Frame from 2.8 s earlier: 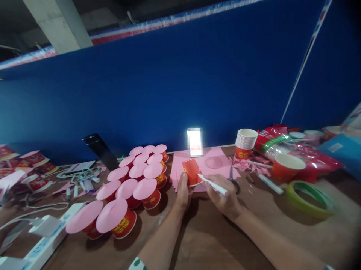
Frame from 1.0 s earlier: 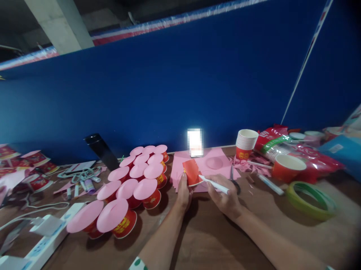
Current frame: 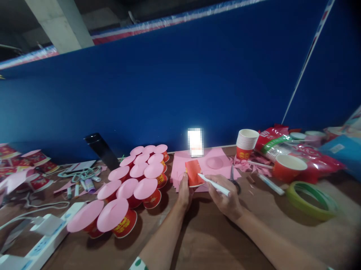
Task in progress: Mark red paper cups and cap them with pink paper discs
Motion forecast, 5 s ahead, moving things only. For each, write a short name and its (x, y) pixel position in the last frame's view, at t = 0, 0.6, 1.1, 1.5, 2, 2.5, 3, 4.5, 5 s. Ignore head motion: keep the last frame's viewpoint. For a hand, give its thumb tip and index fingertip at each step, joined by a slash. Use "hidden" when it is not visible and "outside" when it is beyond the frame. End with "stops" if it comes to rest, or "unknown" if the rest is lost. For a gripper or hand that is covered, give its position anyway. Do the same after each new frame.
right hand: (210, 183)/(205, 179) (211, 182)/(205, 177) (211, 181)/(205, 177) (210, 183)/(204, 178) (209, 184)/(204, 180) (210, 184)/(204, 181) (210, 184)/(203, 180) (210, 184)/(204, 181) (211, 179)/(207, 171)

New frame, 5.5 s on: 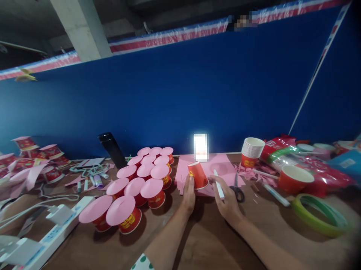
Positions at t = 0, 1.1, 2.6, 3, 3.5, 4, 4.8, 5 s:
red paper cup: (198, 175) (203, 177) (200, 177) (202, 177) (202, 177) (201, 176) (198, 176) (197, 192)
left hand: (193, 177)/(193, 172) (209, 187)/(190, 170) (206, 187)/(192, 170) (207, 189)/(192, 171) (207, 188)/(195, 173) (208, 188)/(196, 173) (204, 186)/(194, 174) (200, 203)/(190, 185)
right hand: (214, 185)/(210, 178) (214, 185)/(212, 174) (214, 186)/(211, 176) (214, 187)/(210, 176) (214, 187)/(210, 176) (213, 188)/(210, 176) (221, 190)/(217, 172) (220, 189)/(216, 172)

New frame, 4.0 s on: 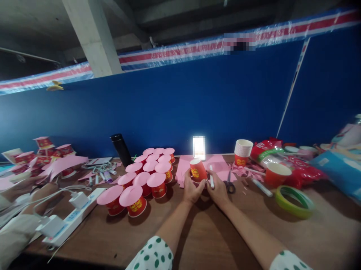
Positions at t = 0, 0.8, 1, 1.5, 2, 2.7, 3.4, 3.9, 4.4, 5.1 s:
red paper cup: (198, 170) (195, 170) (194, 183) (191, 196) (184, 196) stops
white marker pen: (212, 178) (216, 175) (215, 175) (215, 176) (216, 175) (235, 174) (236, 178) (237, 182) stops
left hand: (203, 180)/(193, 168) (200, 178)/(192, 169) (197, 192)/(188, 178) (191, 206)/(186, 188) (184, 207)/(169, 186) (182, 204)/(171, 187) (182, 204)/(172, 187) (180, 203)/(172, 188) (175, 202)/(174, 192) (175, 202)/(175, 192)
right hand: (208, 180)/(206, 171) (215, 182)/(211, 167) (214, 182)/(211, 168) (213, 183)/(209, 168) (208, 178)/(212, 165) (236, 181)/(232, 170) (237, 183)/(236, 175) (239, 184)/(236, 175) (228, 191)/(226, 190) (217, 194)/(213, 190)

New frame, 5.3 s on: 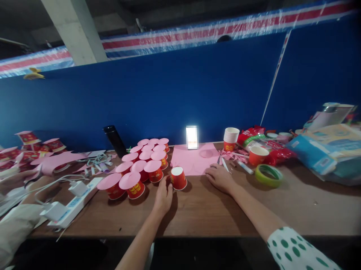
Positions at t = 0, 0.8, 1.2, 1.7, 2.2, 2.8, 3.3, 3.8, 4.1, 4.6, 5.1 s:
pink paper disc: (206, 151) (206, 151) (206, 150) (204, 152) (200, 173) stops
white and blue glue stick: (246, 167) (246, 167) (246, 167) (246, 167) (246, 167) (246, 167) (246, 167) (239, 168) (234, 169) (225, 170) (206, 209)
clear glue stick cap: (241, 163) (241, 163) (241, 163) (241, 163) (241, 163) (241, 163) (241, 163) (234, 163) (229, 163) (220, 163) (196, 204)
left hand: (170, 184)/(170, 176) (171, 185)/(169, 176) (171, 185)/(168, 175) (172, 185)/(170, 176) (172, 185)/(170, 176) (172, 185)/(171, 176) (172, 184)/(171, 175) (172, 184)/(170, 175) (172, 185)/(171, 175) (176, 186)/(177, 178) (201, 214)/(201, 202)
right hand: (207, 174)/(205, 174) (209, 156)/(210, 152) (202, 155)/(206, 149) (203, 155)/(205, 148) (202, 179)/(199, 168) (222, 166)/(223, 159) (226, 166)/(227, 162) (236, 163)/(238, 159) (234, 165)/(234, 162) (220, 159)/(218, 162) (197, 199)/(197, 213)

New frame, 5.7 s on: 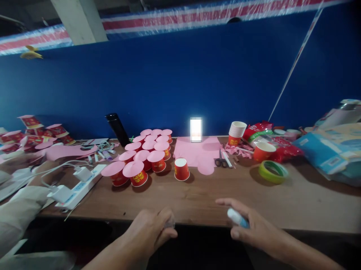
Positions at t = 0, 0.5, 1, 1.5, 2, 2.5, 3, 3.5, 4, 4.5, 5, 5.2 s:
white and blue glue stick: (238, 218) (223, 222) (228, 209) (245, 167) (239, 168) (201, 161) (203, 163) (205, 175) (202, 170) (203, 169) (200, 170) (199, 170)
clear glue stick cap: (170, 222) (204, 222) (212, 211) (224, 192) (233, 178) (240, 168) stops
left hand: (180, 234)/(173, 232) (199, 213)/(208, 236) (202, 211)/(213, 232) (175, 198)/(183, 206) (180, 177)/(171, 166) (186, 175)/(177, 162) (184, 176)/(177, 161) (161, 167)/(165, 162) (186, 172)/(178, 161) (189, 176)/(183, 163) stops
right hand: (228, 231)/(216, 203) (209, 240)/(207, 219) (214, 211)/(216, 207) (240, 167)/(242, 167) (235, 169)/(236, 162) (199, 160)/(201, 157) (200, 164)/(201, 160) (201, 175)/(202, 174) (199, 170)/(199, 168) (200, 170)/(199, 168) (197, 171)/(195, 167) (197, 172)/(195, 168)

